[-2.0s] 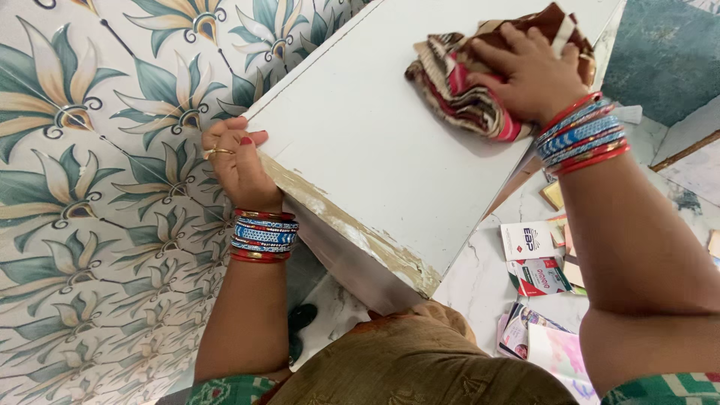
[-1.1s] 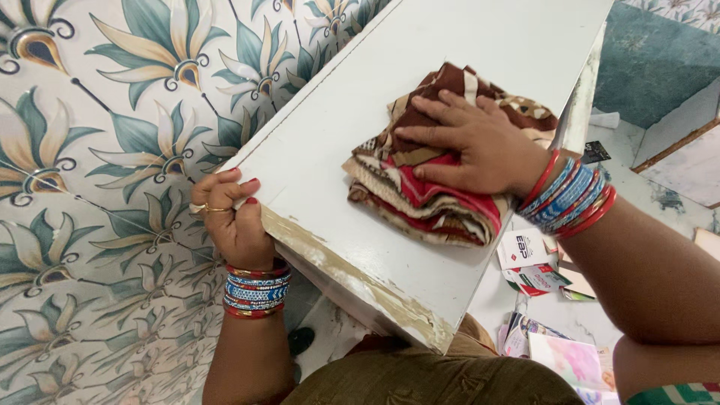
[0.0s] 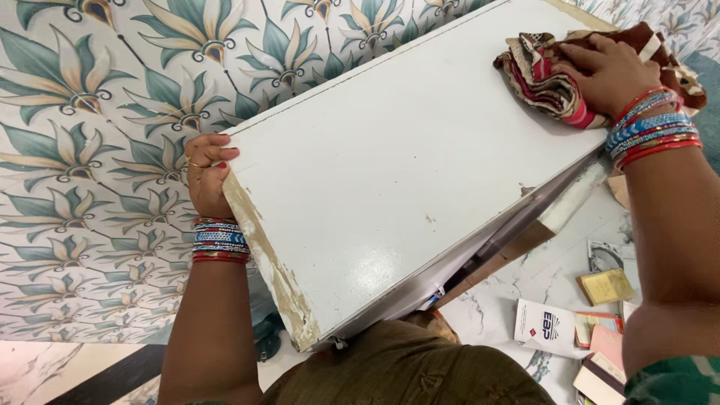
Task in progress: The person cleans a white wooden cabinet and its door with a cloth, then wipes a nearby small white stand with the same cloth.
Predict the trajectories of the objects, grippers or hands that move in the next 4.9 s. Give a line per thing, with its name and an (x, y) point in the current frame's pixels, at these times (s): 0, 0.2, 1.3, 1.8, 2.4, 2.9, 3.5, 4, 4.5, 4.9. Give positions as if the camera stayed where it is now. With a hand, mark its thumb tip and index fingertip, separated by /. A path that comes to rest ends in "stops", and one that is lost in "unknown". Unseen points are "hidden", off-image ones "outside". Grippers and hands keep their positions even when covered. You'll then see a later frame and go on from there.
folded brown, red and beige patterned cloth: (585, 77) (537, 96) (463, 91) (525, 103) (449, 179) (396, 223) (424, 223) (400, 289) (444, 252) (415, 278)
left hand: (221, 169)/(235, 158) (222, 171)/(237, 161) (212, 177)/(226, 166) (213, 175)/(229, 164) (212, 165)/(228, 155) (209, 165)/(223, 153) (265, 278)/(282, 254) (261, 267)/(280, 253) (258, 270)/(278, 250) (271, 273)/(294, 252)
right hand: (552, 71)/(564, 44) (495, 104)/(506, 65) (444, 102)/(447, 60) (500, 114)/(505, 71) (418, 203)/(413, 150) (373, 279)/(384, 227) (396, 285)/(409, 255) (400, 304)/(401, 296) (430, 279)/(436, 257) (365, 335)/(407, 305)

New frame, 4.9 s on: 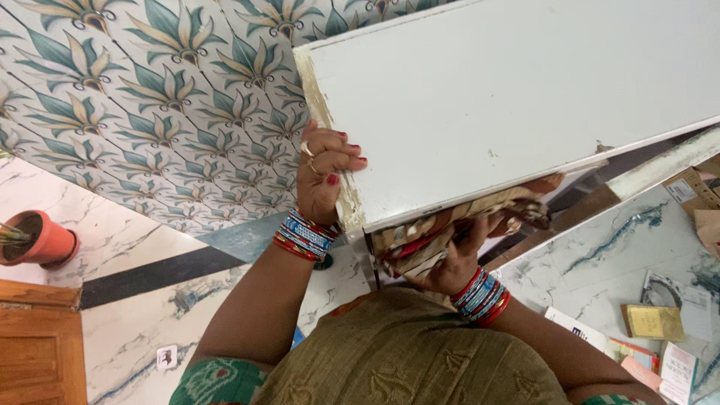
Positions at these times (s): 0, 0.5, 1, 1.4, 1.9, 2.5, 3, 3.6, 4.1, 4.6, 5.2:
folded brown, red and beige patterned cloth: (461, 225) (494, 207) (443, 248) (459, 236) (451, 235) (466, 231) (492, 214) (435, 241) (473, 225) (459, 241) (495, 204)
left hand: (338, 174)/(359, 165) (327, 170)/(354, 165) (331, 173)/(355, 164) (340, 173)/(364, 164) (348, 173)/(369, 163) (336, 173)/(361, 163) (329, 170)/(357, 160) (326, 171)/(354, 161) (323, 169)/(354, 160) (322, 173)/(351, 163) (320, 175)/(348, 161)
right hand: (396, 269)/(450, 242) (424, 245)/(484, 231) (422, 257)/(460, 236) (452, 244)/(486, 219) (402, 260)/(426, 234) (410, 261)/(442, 231) (427, 248)/(466, 224) (415, 259)/(412, 243) (435, 242)/(449, 223) (436, 267)/(440, 245) (425, 246)/(482, 209)

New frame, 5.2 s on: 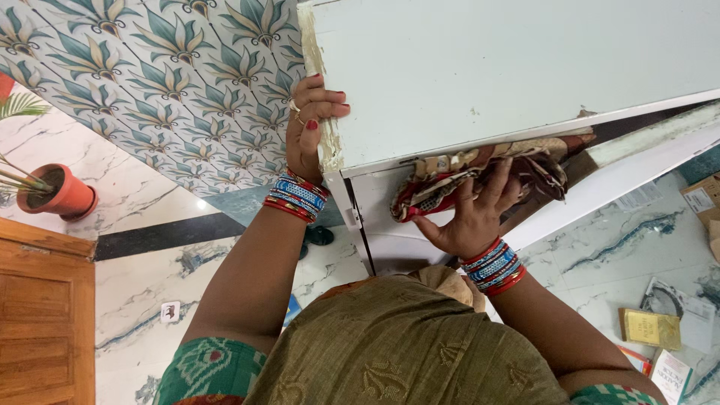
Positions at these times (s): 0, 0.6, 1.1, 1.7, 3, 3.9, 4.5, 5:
folded brown, red and beige patterned cloth: (486, 174) (427, 226) (451, 231) (464, 209) (428, 222) (472, 169) (456, 206) (482, 172)
right hand: (416, 215)/(471, 175) (416, 248)/(407, 228) (447, 259)/(433, 237) (437, 233)/(460, 213) (405, 245)/(408, 225) (405, 212)/(431, 170) (411, 228)/(432, 213) (421, 203)/(450, 166)

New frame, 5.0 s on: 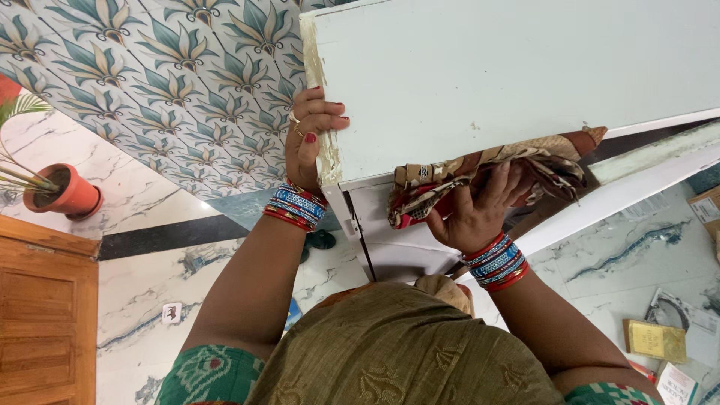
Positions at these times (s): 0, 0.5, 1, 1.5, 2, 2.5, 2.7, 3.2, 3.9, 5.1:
folded brown, red and beige patterned cloth: (489, 177) (491, 157) (435, 222) (434, 219) (597, 234) (678, 194) (604, 174) (622, 170) (697, 163) (644, 183)
right hand: (427, 207)/(457, 170) (428, 196)/(464, 152) (398, 252)/(408, 225) (410, 232)/(413, 224) (612, 262)/(601, 227) (650, 207)/(711, 188) (562, 213)/(627, 182) (585, 195)/(653, 183) (665, 161)/(710, 162) (624, 193)/(653, 183)

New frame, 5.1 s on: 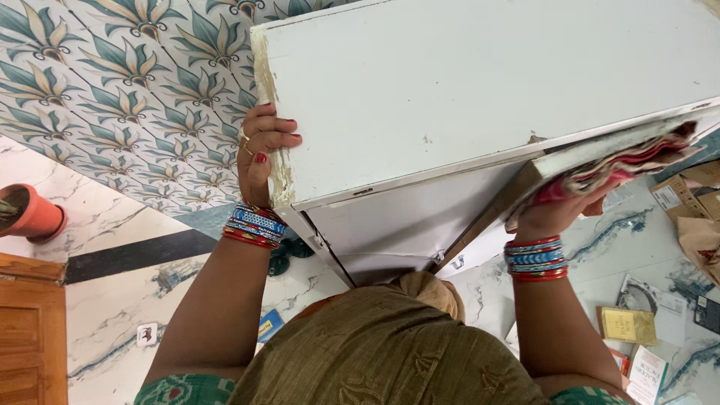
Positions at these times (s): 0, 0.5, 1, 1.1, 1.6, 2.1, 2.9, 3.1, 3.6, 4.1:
folded brown, red and beige patterned cloth: (608, 171) (540, 211) (571, 201) (602, 181) (612, 181) (498, 241) (582, 185) (590, 178) (529, 215) (553, 193)
right hand: (589, 182)/(617, 171) (521, 214)/(552, 213) (606, 187)/(587, 167) (624, 175)/(623, 162) (623, 177)/(629, 167) (517, 228)/(486, 229) (580, 192)/(594, 182) (572, 192)/(600, 178) (514, 220)/(535, 215) (526, 199)/(558, 187)

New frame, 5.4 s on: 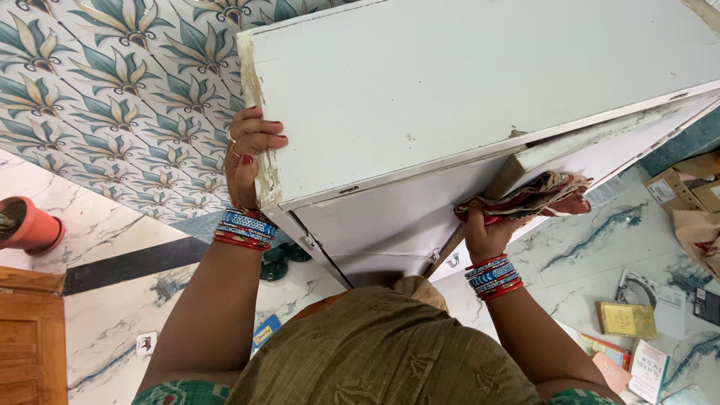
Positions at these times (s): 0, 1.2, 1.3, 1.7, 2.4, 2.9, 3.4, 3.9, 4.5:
folded brown, red and beige patterned cloth: (525, 198) (525, 193) (528, 190) (541, 183) (525, 202) (524, 199) (533, 191) (523, 204) (539, 185)
right hand: (478, 206)/(535, 199) (467, 205)/(507, 187) (476, 201)/(510, 184) (496, 190)/(549, 175) (474, 213)/(526, 203) (481, 210)/(534, 194) (483, 202)/(539, 189) (476, 213)/(528, 199) (470, 199)/(482, 185)

